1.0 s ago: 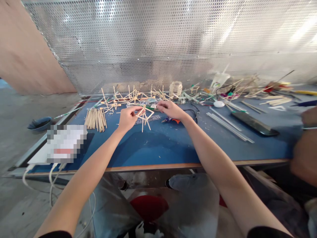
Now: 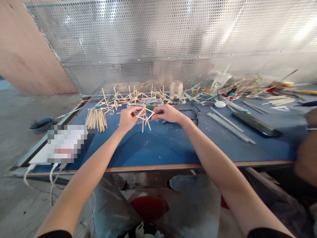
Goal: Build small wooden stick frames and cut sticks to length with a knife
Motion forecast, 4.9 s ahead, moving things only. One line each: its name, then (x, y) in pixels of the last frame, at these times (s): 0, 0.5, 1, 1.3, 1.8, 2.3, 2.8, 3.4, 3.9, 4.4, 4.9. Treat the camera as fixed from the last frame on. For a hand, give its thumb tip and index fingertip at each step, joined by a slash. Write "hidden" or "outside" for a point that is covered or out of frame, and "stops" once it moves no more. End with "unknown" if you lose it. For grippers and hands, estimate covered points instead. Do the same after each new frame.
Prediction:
right hand: (152, 118)/(153, 119) (152, 118)/(151, 118) (151, 115)/(151, 116) (149, 115)/(151, 116) (148, 114)/(153, 115) (147, 114)/(154, 115) (146, 114)/(154, 115) (146, 114)/(154, 115) (146, 114)/(153, 115) (146, 114)/(153, 115) (149, 116)/(153, 117)

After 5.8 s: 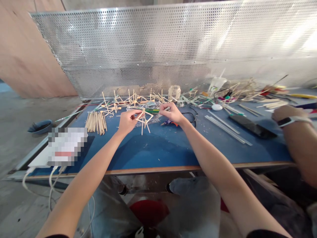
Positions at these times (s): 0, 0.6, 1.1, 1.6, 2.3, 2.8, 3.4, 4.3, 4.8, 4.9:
small wooden stick frame: (144, 120) (139, 114) (144, 119) (143, 118) (144, 118) (149, 113) (145, 122) (145, 117) (144, 111) (144, 112)
left hand: (144, 114)/(143, 114) (140, 109)/(140, 112) (142, 114)/(142, 113) (142, 114)/(143, 112) (143, 114)/(143, 114) (139, 108)/(141, 119) (144, 116)/(137, 122) (144, 118)/(138, 122) (146, 117)/(145, 118) (146, 117)/(145, 118)
right hand: (157, 111)/(162, 115) (150, 111)/(150, 112) (144, 120)/(143, 120) (143, 118)/(143, 121) (143, 120)/(143, 121) (149, 108)/(148, 108) (147, 117)/(143, 116) (146, 116)/(144, 116) (146, 112)/(146, 111) (145, 115)/(145, 113)

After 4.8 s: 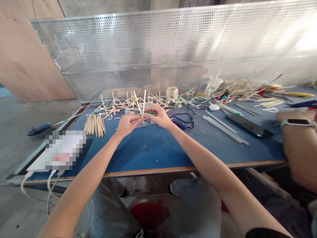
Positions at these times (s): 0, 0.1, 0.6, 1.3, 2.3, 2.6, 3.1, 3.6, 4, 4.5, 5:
small wooden stick frame: (142, 113) (141, 113) (142, 113) (143, 114) (143, 114) (142, 113) (135, 111) (134, 110) (134, 110) (136, 110) (138, 110)
blue hot glue gun: (178, 123) (178, 123) (178, 123) (178, 123) (178, 123) (178, 123) (174, 122) (169, 118) (163, 103) (158, 108) (157, 109)
left hand: (144, 119)/(143, 120) (144, 119)/(143, 119) (143, 119)/(143, 119) (144, 119)/(143, 120) (144, 119)/(142, 120) (144, 118)/(142, 118) (139, 114)/(139, 113) (137, 112)/(137, 111) (136, 112)/(136, 111) (138, 114)/(138, 113) (139, 114)/(139, 114)
right hand: (144, 114)/(143, 112) (143, 116)/(143, 115) (142, 117)/(144, 116) (142, 117)/(145, 118) (142, 117)/(146, 118) (144, 114)/(147, 115) (173, 127)/(180, 124) (170, 117)/(173, 116) (159, 109)/(160, 112) (154, 112)/(152, 109) (155, 114)/(154, 110)

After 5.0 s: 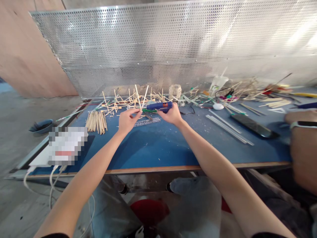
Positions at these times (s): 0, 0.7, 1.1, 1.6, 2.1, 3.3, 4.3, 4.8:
blue hot glue gun: (161, 106) (161, 107) (161, 107) (160, 107) (161, 107) hidden (177, 117) (180, 118)
left hand: (142, 112)/(141, 112) (142, 112)/(142, 112) (142, 112)/(142, 112) (142, 112)/(142, 112) (142, 112)/(142, 112) (140, 111)/(140, 111) (135, 110)/(135, 108) (141, 113)/(142, 111)

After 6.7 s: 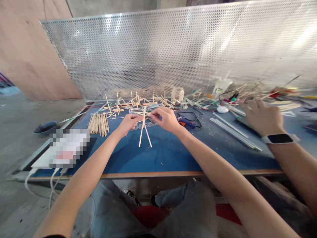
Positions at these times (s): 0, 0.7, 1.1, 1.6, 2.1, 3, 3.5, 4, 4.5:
small wooden stick frame: (144, 122) (141, 121) (151, 107) (152, 108) (150, 108) (141, 117) stops
left hand: (145, 117)/(144, 121) (145, 118)/(143, 123) (137, 110)/(137, 117) (139, 112)/(139, 115) (135, 109)/(136, 110) (143, 118)/(143, 117) stops
right hand: (150, 115)/(151, 117) (148, 118)/(147, 119) (153, 109)/(152, 111) (151, 109)/(151, 113) (152, 111)/(152, 114) (147, 123)/(147, 127) (146, 122)/(147, 124) (147, 128)/(143, 112) (145, 129)/(141, 112)

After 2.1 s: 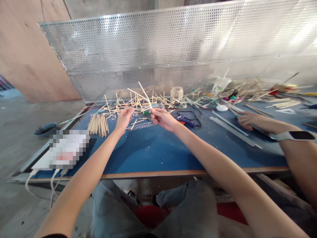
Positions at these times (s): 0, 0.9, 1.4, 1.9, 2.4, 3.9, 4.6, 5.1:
small wooden stick frame: (150, 108) (140, 117) stops
left hand: (135, 109)/(135, 110) (143, 118)/(143, 117) stops
right hand: (151, 110)/(151, 114) (147, 123)/(147, 126) (145, 122)/(147, 124) (146, 128)/(143, 112) (144, 129)/(141, 112) (144, 130)/(141, 113) (146, 128)/(143, 110) (144, 124)/(144, 128)

